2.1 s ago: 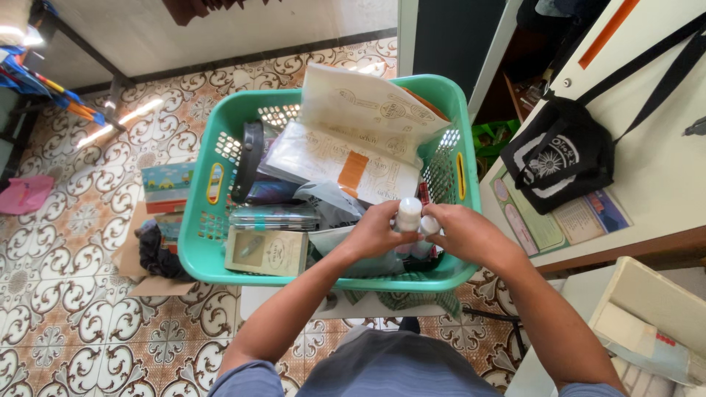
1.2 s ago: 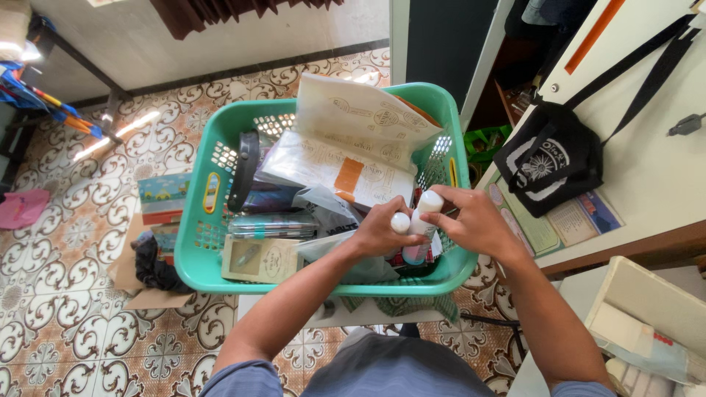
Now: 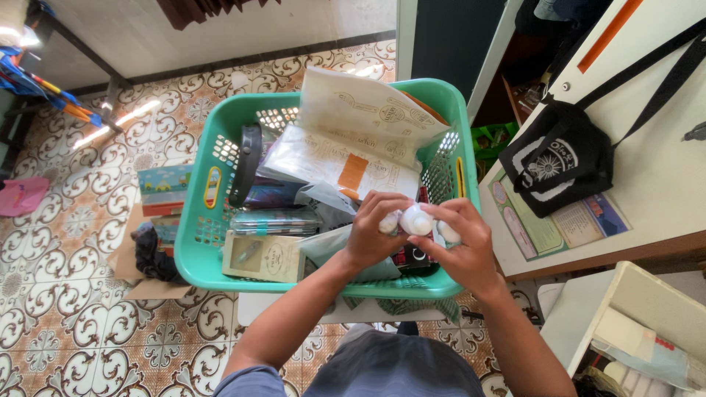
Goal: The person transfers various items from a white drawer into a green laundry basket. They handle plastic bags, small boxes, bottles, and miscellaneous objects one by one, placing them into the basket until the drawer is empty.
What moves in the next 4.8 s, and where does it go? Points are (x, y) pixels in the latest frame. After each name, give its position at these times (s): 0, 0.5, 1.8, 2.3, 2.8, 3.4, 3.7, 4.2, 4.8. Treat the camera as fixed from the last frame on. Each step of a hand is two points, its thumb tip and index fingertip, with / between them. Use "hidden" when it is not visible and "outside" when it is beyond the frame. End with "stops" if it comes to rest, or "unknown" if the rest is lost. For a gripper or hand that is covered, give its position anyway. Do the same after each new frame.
wide white and pink bottle: (414, 219) (407, 213) (417, 222) (424, 238) (416, 220) (376, 223) (345, 211) (349, 229) (343, 253)
slim white and pink bottle: (388, 224) (388, 229) (387, 242) (390, 238) (399, 252) (386, 252) stops
white bottle cap: (449, 232) (452, 229) (423, 201) (417, 203) (426, 191) (403, 213) (412, 202) (376, 218) (371, 242)
left hand: (417, 235)/(408, 204) (414, 231)/(413, 207) (418, 236)/(416, 201) (408, 210)/(397, 190) (412, 240)/(413, 197) (372, 246)/(378, 216) (344, 231)/(341, 198) (353, 245)/(343, 216) (345, 279)/(355, 261)
right hand: (412, 240)/(426, 206) (433, 237)/(451, 212) (408, 250)/(425, 182) (413, 237)/(418, 190) (409, 215)/(425, 179) (392, 225)/(393, 202) (393, 206)/(395, 198) (353, 217)/(368, 218) (354, 236)/(372, 238)

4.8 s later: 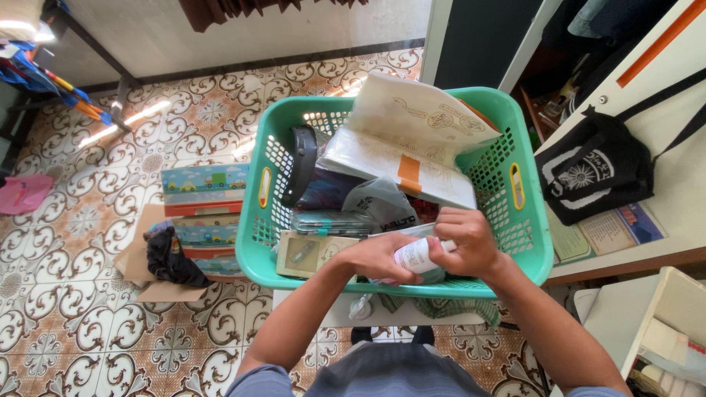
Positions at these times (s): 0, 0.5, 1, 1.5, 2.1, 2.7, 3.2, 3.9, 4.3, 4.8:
wide white and pink bottle: (415, 257) (423, 233) (420, 242) (423, 240) (433, 244) (472, 228) (493, 223) (471, 250) (465, 249) (479, 246)
white bottle cap: (447, 246) (454, 223) (450, 226) (450, 231) (471, 209) (508, 186) (498, 184) hidden hidden (488, 217)
left hand: (418, 283)/(423, 266) (420, 249)/(418, 224) (420, 268)/(429, 249) (423, 263)/(428, 237) (444, 236)/(456, 243) (461, 217)/(479, 236) (467, 245)/(456, 228) (462, 231)/(454, 213) (452, 230)/(443, 223) (432, 227)/(432, 194)
right hand: (430, 239)/(447, 242) (433, 216)/(441, 229) (439, 228)/(448, 218) (446, 247)/(440, 221) (464, 236)/(463, 189) (489, 193)/(494, 175) (482, 194)/(494, 181) (471, 220)/(473, 216) (485, 220)/(482, 222) (497, 231)/(504, 208)

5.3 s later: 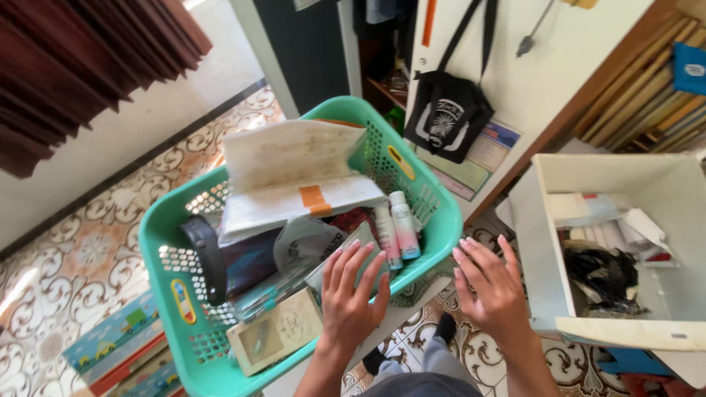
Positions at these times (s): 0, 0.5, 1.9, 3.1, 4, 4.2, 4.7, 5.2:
blue face mask pack: (590, 208) (590, 208) (590, 208) (573, 168) (361, 277) (296, 291) (251, 274) (251, 204)
white paper roll: (643, 228) (643, 228) (609, 211) (643, 194) (416, 243) (365, 260) (319, 262) (312, 204)
flat white packet with pink and green squares: hidden hidden (526, 202) (639, 226) (445, 363) (364, 396) (287, 387) (162, 288)
left hand: (382, 275)/(381, 254) (502, 277)/(510, 256) (535, 219)/(535, 193) (585, 194)/(578, 189) (400, 308)/(389, 289) (341, 351)/(335, 325) (290, 359)/(294, 338) (187, 313)/(195, 297)
right hand: (458, 270)/(456, 250) (615, 280)/(622, 262) (619, 231)/(623, 205) (695, 202)/(652, 196) (448, 258)/(419, 249) (388, 284)/(365, 269) (327, 286)/(308, 272) (304, 237)/(297, 195)

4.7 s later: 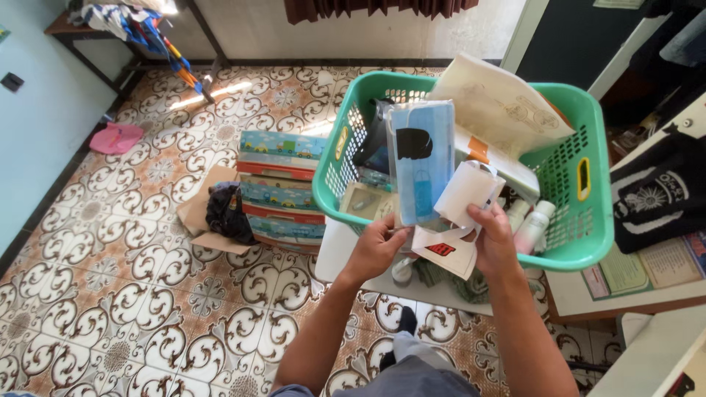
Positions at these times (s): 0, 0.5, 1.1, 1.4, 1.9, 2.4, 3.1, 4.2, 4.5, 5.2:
blue face mask pack: (424, 161) (464, 115) (432, 203) (434, 186) (436, 196) (436, 196) (436, 196) (436, 196) (436, 196) hidden
white paper roll: (469, 195) (503, 148) (450, 216) (449, 224) (448, 230) (448, 230) (448, 230) (448, 230) (448, 230) hidden
flat white packet with pink and green squares: (406, 235) (379, 128) (388, 122) (407, 137) (441, 137) (396, 143) (375, 207) (399, 215) (399, 215) hidden
flat white packet with phone picture: hidden hidden (366, 114) (382, 133) (390, 139) (372, 138) hidden hidden hidden hidden
left hand: (407, 230)/(417, 223) (370, 151)/(378, 148) (379, 141)/(384, 139) (390, 156)/(390, 155) (373, 149)/(372, 160) (369, 154)/(373, 151) (357, 186)/(361, 171) (556, 371)/(587, 364) outside outside
right hand: (474, 207)/(463, 191) (490, 161)/(507, 131) (453, 225)/(449, 197) (430, 195)/(443, 164) (429, 148)/(429, 143) (400, 150)/(399, 145) (387, 205)/(390, 193) outside outside outside

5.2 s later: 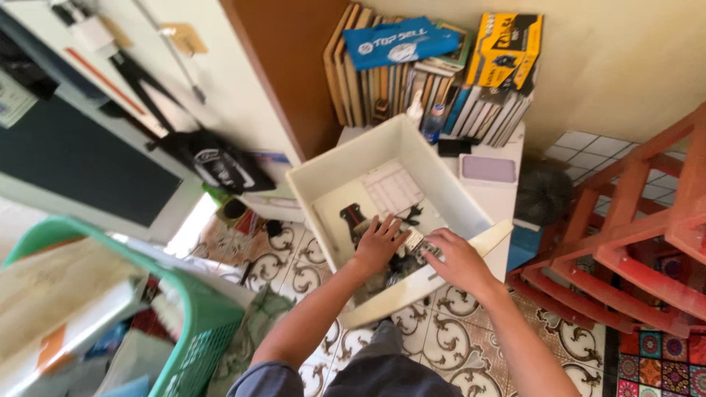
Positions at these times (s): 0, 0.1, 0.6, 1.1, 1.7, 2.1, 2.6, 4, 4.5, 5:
white plastic tray with black and red piece: (393, 189) (393, 189) (393, 189) (386, 184) (384, 182) (385, 183) (370, 191) (363, 184) (326, 216) (330, 230)
crumpled black and clear plastic bag bundle: (399, 262) (399, 262) (399, 262) (399, 262) (399, 262) (399, 262) (399, 262) (399, 262) (375, 261) (416, 159)
left hand: (390, 252)/(408, 229) (386, 253)/(399, 233) (373, 222)/(367, 202) (355, 232)/(357, 198) (356, 230)/(346, 195) (362, 228)/(342, 203) (364, 232)/(349, 220) (350, 189)/(331, 182) (320, 225)/(317, 226) (325, 236)/(321, 240)
right hand: (425, 255)/(427, 240) (421, 248)/(421, 234) (394, 210)/(412, 194) (380, 212)/(406, 176) (379, 213)/(407, 187) (380, 207)/(411, 184) (379, 201)/(404, 190) (382, 191)/(383, 181) (378, 255)/(384, 231) (428, 170)/(426, 161)

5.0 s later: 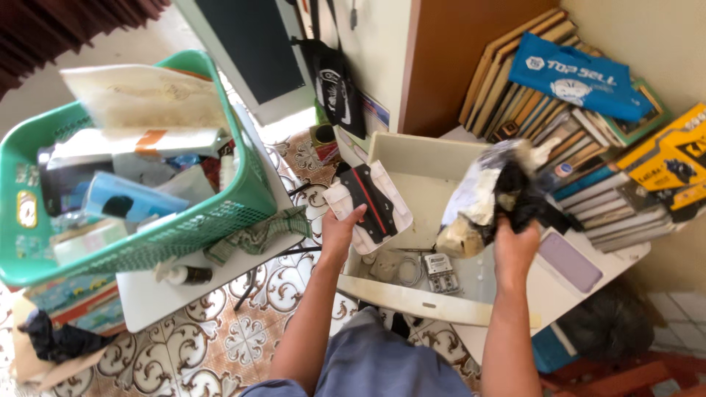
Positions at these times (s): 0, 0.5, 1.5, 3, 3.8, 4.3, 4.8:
white plastic tray with black and red piece: (368, 206) (325, 256) (107, 332) (42, 236) (67, 225) (61, 227) (67, 227)
crumpled black and clear plastic bag bundle: (493, 196) (321, 223) (135, 274) (90, 209) (100, 195) (89, 171) (109, 188)
left hand: (363, 207)/(359, 208) (313, 246)/(312, 235) (90, 335)/(89, 310) (48, 225)/(12, 203) (105, 240)/(80, 196) (110, 230)/(77, 189) (100, 209)/(73, 183)
right hand: (498, 214)/(504, 204) (344, 269)/(339, 232) (119, 296)/(147, 267) (43, 225)/(12, 191) (59, 201)/(35, 164) (52, 178)/(29, 138) (72, 199)/(47, 163)

